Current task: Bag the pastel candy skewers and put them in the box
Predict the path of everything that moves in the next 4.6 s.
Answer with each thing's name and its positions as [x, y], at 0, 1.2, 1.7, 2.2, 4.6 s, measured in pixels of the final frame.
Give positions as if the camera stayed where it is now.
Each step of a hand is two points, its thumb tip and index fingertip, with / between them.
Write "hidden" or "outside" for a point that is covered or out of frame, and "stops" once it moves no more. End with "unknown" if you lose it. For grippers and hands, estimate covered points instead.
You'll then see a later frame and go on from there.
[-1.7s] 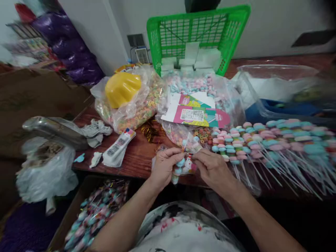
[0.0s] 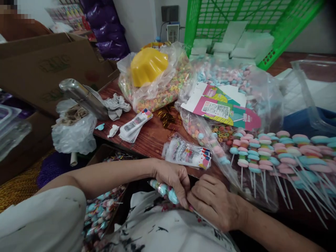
bagged pastel candy skewer: [167, 191] [169, 205] hidden hidden hidden
left hand: [191, 212]/[186, 206] [184, 198]/[194, 173] [112, 169]/[106, 156] [120, 172]/[113, 160] unknown
right hand: [194, 206]/[187, 201] [182, 169]/[181, 174] [142, 189]/[142, 190] [150, 194]/[148, 195] [267, 145]/[253, 146]

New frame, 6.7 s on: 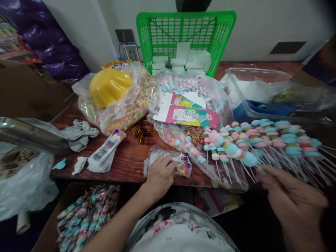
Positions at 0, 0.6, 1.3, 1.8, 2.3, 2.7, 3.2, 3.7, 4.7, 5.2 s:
blue and pink candy skewer: [233, 150] [207, 161] [197, 163] [202, 158] [202, 163] [192, 168] [187, 178] [188, 169] [192, 179] [186, 169]
clear printed candy sleeve: [172, 164] [173, 163] [172, 162] [177, 166] [182, 165] [179, 168] [180, 179] [180, 169] [191, 180] [183, 169]
left hand: [173, 166]/[178, 167] [173, 163]/[171, 165] [172, 163]/[176, 164] [174, 161]/[180, 161] [179, 168]/[185, 168] [189, 183]/[187, 171] [191, 196]/[195, 179] [174, 176]/[183, 154] [192, 190]/[205, 163] [185, 179]/[184, 177]
right hand: [260, 176]/[262, 166] [230, 177]/[225, 173] [229, 167]/[219, 167] [242, 165]/[229, 160] [242, 167]/[228, 163] [231, 168]/[217, 165] [221, 173]/[208, 173] [219, 166]/[212, 170] [209, 179]/[198, 182] [214, 171]/[205, 170]

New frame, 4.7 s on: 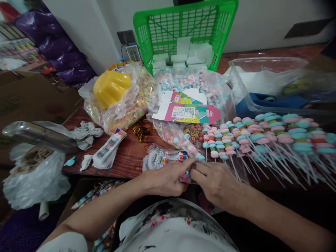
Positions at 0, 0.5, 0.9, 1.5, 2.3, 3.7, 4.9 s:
blue and pink candy skewer: [184, 176] [177, 167] [176, 168] [170, 165] [139, 200] [110, 184] [162, 164]
clear printed candy sleeve: [184, 177] [176, 167] [177, 168] [172, 164] [139, 200] [110, 184] [162, 164]
left hand: [185, 187]/[200, 161] [178, 176]/[178, 174] [188, 177]/[188, 168] [168, 155]/[169, 169] [151, 188]/[153, 196] [115, 166]/[120, 169] [166, 157]/[169, 160]
right hand: [203, 177]/[192, 179] [205, 169]/[196, 167] [194, 162]/[189, 165] [181, 159]/[180, 149] [165, 178]/[158, 183] [146, 147]/[145, 150] [171, 162]/[171, 149]

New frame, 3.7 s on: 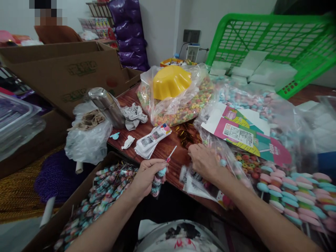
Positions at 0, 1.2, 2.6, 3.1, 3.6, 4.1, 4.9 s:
blue and pink candy skewer: [159, 179] [228, 190] [245, 237] [261, 209] [249, 196] [119, 178] hidden
clear printed candy sleeve: [159, 179] [228, 190] [245, 237] [261, 209] [249, 196] [119, 178] hidden
gold twist tie: hidden [238, 185] hidden [267, 197] [255, 188] hidden hidden
left hand: [168, 163]/[169, 167] [238, 185]/[239, 189] outside [271, 185]/[273, 186] [263, 212]/[263, 186] [132, 187]/[136, 184] [220, 186]/[226, 188]
right hand: [194, 154]/[191, 156] [239, 193]/[247, 179] outside [286, 188]/[283, 198] [259, 189]/[257, 198] [260, 223]/[251, 226] outside

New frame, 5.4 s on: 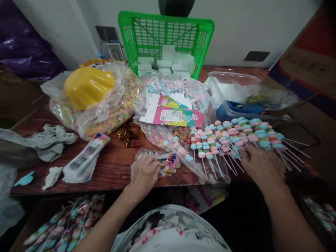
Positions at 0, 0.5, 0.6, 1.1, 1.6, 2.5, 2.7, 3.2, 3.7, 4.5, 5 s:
mostly pink candy skewer: hidden hidden [193, 158] [179, 164] [172, 165] [180, 180] [180, 182] [181, 189] [177, 185] [171, 178] [165, 172]
clear printed candy sleeve: [159, 164] [160, 163] [160, 163] [157, 164] [158, 165] [173, 186] [174, 188] [176, 191] [175, 186] [173, 178] [166, 173]
left hand: [159, 164]/[161, 166] [158, 163]/[158, 166] [159, 163]/[158, 165] [158, 165]/[158, 167] [157, 165]/[160, 157] [185, 203]/[186, 183] [186, 205]/[188, 182] [191, 209]/[192, 181] [196, 212]/[200, 168] [176, 165]/[177, 169] [172, 165]/[172, 164]

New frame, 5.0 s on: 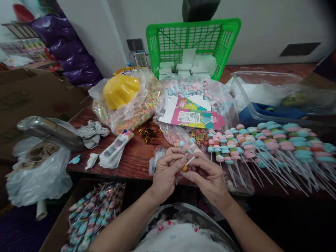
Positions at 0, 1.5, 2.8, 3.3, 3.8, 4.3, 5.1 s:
mostly pink candy skewer: [181, 167] [189, 179] [170, 181] [146, 202] [127, 188] [125, 180] [163, 171]
clear printed candy sleeve: [182, 167] [189, 179] [170, 181] [146, 202] [127, 188] [125, 180] [163, 171]
gold twist tie: hidden hidden hidden hidden hidden [159, 136] [176, 159]
left hand: [188, 161]/[187, 161] [185, 168]/[191, 172] [178, 186]/[174, 193] [165, 188]/[161, 196] [139, 170]/[137, 181] [130, 160]/[133, 167] [172, 154]/[171, 159]
right hand: [187, 170]/[186, 169] [186, 165]/[185, 165] [184, 175]/[181, 182] [172, 180]/[167, 187] [160, 136]/[160, 141] [157, 130]/[158, 132] [179, 160]/[180, 162]

